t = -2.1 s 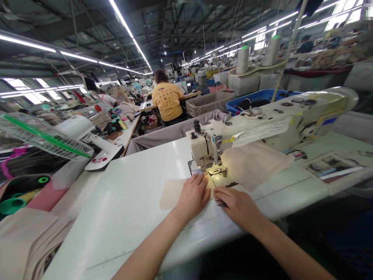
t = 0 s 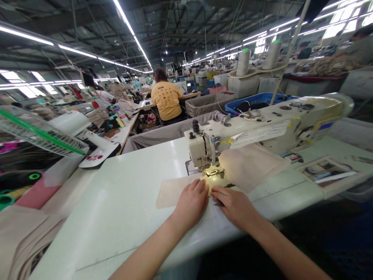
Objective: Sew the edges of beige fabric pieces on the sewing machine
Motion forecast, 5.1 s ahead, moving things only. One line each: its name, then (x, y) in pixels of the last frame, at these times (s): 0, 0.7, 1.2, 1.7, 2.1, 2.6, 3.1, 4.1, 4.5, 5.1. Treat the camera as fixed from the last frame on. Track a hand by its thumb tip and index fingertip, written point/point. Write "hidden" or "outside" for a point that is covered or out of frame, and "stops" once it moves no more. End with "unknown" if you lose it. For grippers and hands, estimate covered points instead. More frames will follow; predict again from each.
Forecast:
beige fabric piece: (180, 191) (180, 177) (178, 171) (210, 217) (211, 214) (203, 194) (204, 188) (186, 183) (175, 133) hidden
small dark thread snips: (217, 202) (212, 190) (213, 192) (216, 194) (219, 209) (212, 187) (223, 190) (224, 189) (257, 181) (251, 185)
left hand: (207, 196)/(209, 191) (205, 188)/(205, 190) (202, 181)/(204, 179) (207, 197)/(206, 195) (207, 203)/(210, 198) (202, 184)/(204, 183) (204, 195)/(207, 187) (195, 206)/(196, 198) (185, 181)/(185, 174) (185, 182)/(185, 174)
right hand: (221, 201)/(210, 197) (212, 188)/(205, 187) (216, 192)/(206, 187) (218, 195)/(209, 191) (224, 207)/(212, 203) (213, 187)/(207, 187) (224, 190)/(219, 187) (224, 191)/(219, 187) (248, 180)/(244, 179) (248, 184)/(242, 184)

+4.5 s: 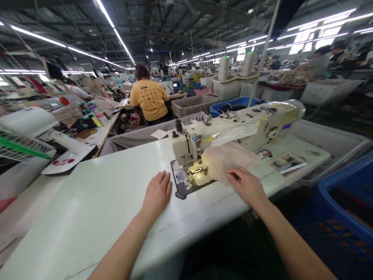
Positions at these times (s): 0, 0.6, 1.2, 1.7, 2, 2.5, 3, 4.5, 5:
beige fabric piece: (229, 162) (229, 161) (228, 160) (229, 161) (228, 168) (196, 203) (181, 196) (178, 204) (179, 200)
small dark thread snips: (235, 177) (231, 181) (226, 182) (228, 177) (220, 197) (226, 211) (213, 188) (213, 197) (213, 192)
left hand: (170, 182)/(170, 175) (170, 183)/(170, 175) (169, 182)/(170, 175) (169, 182)/(169, 175) (184, 192)/(191, 179) (174, 228)/(186, 222) (159, 196)/(161, 206) (156, 211)/(163, 207) (156, 209)/(161, 208)
right hand: (228, 176)/(225, 176) (229, 180)/(223, 181) (227, 183)/(226, 184) (228, 179)/(226, 180) (220, 194)/(217, 196) (222, 252)/(207, 212) (202, 190)/(207, 189) (202, 199)/(205, 200) (204, 192)/(203, 198)

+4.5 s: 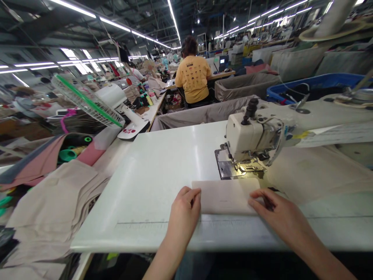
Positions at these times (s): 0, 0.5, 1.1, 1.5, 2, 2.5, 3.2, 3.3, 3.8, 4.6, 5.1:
beige fabric piece: (225, 197) (226, 195) (224, 194) (224, 194) (221, 178) (223, 171) (223, 175) (223, 174) (222, 178) (224, 168) (224, 167)
small dark thread snips: (268, 203) (269, 198) (266, 195) (262, 194) (243, 202) (243, 202) (243, 209) (243, 208) (249, 209) (243, 192) (242, 190)
left hand: (198, 193)/(204, 192) (199, 191)/(202, 192) (199, 191)/(201, 192) (199, 191)/(201, 190) (217, 168)/(213, 161) (226, 164)/(226, 156) (224, 166)/(225, 156) (225, 165)/(226, 156) (217, 162)/(218, 155) (229, 158)/(229, 150) (226, 158)/(228, 150)
right hand: (251, 199)/(252, 201) (256, 194)/(252, 198) (255, 192)/(250, 197) (255, 192)/(251, 196) (241, 199)/(240, 196) (242, 199)/(239, 195) (243, 207)/(238, 204) (243, 206)/(238, 203) (250, 207)/(242, 199) (242, 190)/(238, 185) (242, 188)/(237, 186)

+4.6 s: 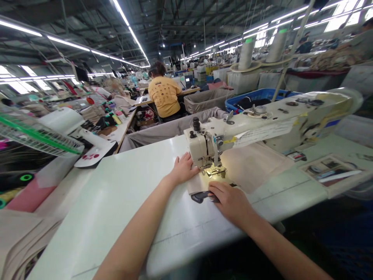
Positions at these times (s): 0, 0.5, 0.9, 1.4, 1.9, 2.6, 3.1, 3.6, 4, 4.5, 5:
beige fabric piece: (196, 178) (196, 177) (196, 177) (190, 165) (188, 158) (187, 156) (187, 155) (178, 200) (179, 199) (179, 198) (178, 188)
small dark thread snips: (213, 197) (213, 195) (213, 195) (212, 194) (210, 188) (211, 189) (212, 189) (216, 192) (215, 195) stops
left hand: (199, 168)/(199, 159) (197, 168)/(198, 160) (198, 167)/(198, 159) (205, 189)/(207, 190) (201, 182)/(204, 182) (200, 179)/(205, 175) (200, 178)/(203, 172) (201, 188)/(205, 185) (203, 187)/(206, 182) (206, 190)/(206, 189) (206, 192)/(208, 190)
right hand: (213, 195)/(209, 192) (212, 193)/(209, 192) (212, 193)/(209, 192) (212, 193)/(208, 190) (210, 186)/(205, 183) (213, 190)/(205, 183) (214, 189)/(207, 184) (213, 191)/(207, 188) (212, 194)/(207, 191) stops

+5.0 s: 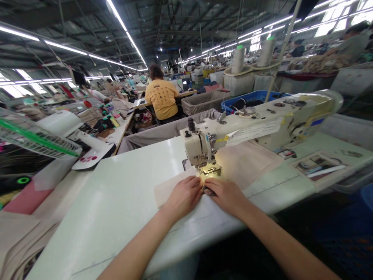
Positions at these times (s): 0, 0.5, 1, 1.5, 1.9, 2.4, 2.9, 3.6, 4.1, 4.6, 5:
beige fabric piece: (175, 187) (173, 176) (172, 177) (176, 202) (189, 196) (193, 196) (176, 193) (176, 190) (178, 188) (174, 173) (174, 171)
small dark thread snips: (210, 192) (209, 190) (210, 192) (214, 187) (223, 189) (222, 207) (213, 198) (212, 195) (216, 202) (207, 186) (210, 191)
left hand: (202, 191)/(205, 188) (198, 176)/(200, 177) (198, 176)/(201, 176) (188, 180)/(193, 181) (170, 186)/(166, 188) (178, 189)/(177, 187) (203, 189)/(204, 180) (203, 187)/(204, 179) (205, 200)/(210, 194) (200, 180)/(201, 181) (198, 181)/(202, 175)
right hand: (207, 191)/(203, 189) (206, 189)/(202, 186) (209, 191)/(202, 184) (213, 186)/(207, 181) (223, 188)/(213, 185) (225, 208)/(212, 207) (219, 198)/(205, 194) (217, 195)/(204, 191) (221, 201)/(206, 192) (211, 185)/(202, 184) (216, 192)/(203, 185)

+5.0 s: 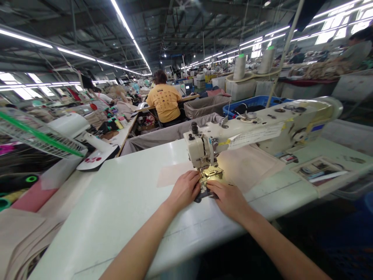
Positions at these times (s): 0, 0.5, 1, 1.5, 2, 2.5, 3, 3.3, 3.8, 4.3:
beige fabric piece: (177, 173) (175, 174) (176, 174) (175, 175) (202, 219) (209, 217) (210, 211) (206, 203) (203, 189) (202, 187)
small dark thread snips: (212, 194) (211, 193) (210, 194) (211, 194) (212, 193) (213, 197) (212, 195) (221, 213) (216, 195) (222, 192)
left hand: (200, 184)/(204, 178) (200, 184)/(202, 177) (199, 184)/(202, 176) (199, 184)/(200, 174) (196, 186)/(199, 185) (203, 188)/(205, 184) (202, 188)/(204, 183) (211, 216)/(216, 207) (205, 199)/(209, 194) (205, 200)/(209, 191)
right hand: (217, 195)/(205, 188) (216, 194)/(205, 187) (214, 193)/(204, 188) (214, 192)/(204, 188) (212, 195)/(205, 190) (211, 198)/(208, 195) (212, 196)/(206, 191) (220, 211)/(212, 201) (215, 195)/(209, 192) (223, 191)/(218, 189)

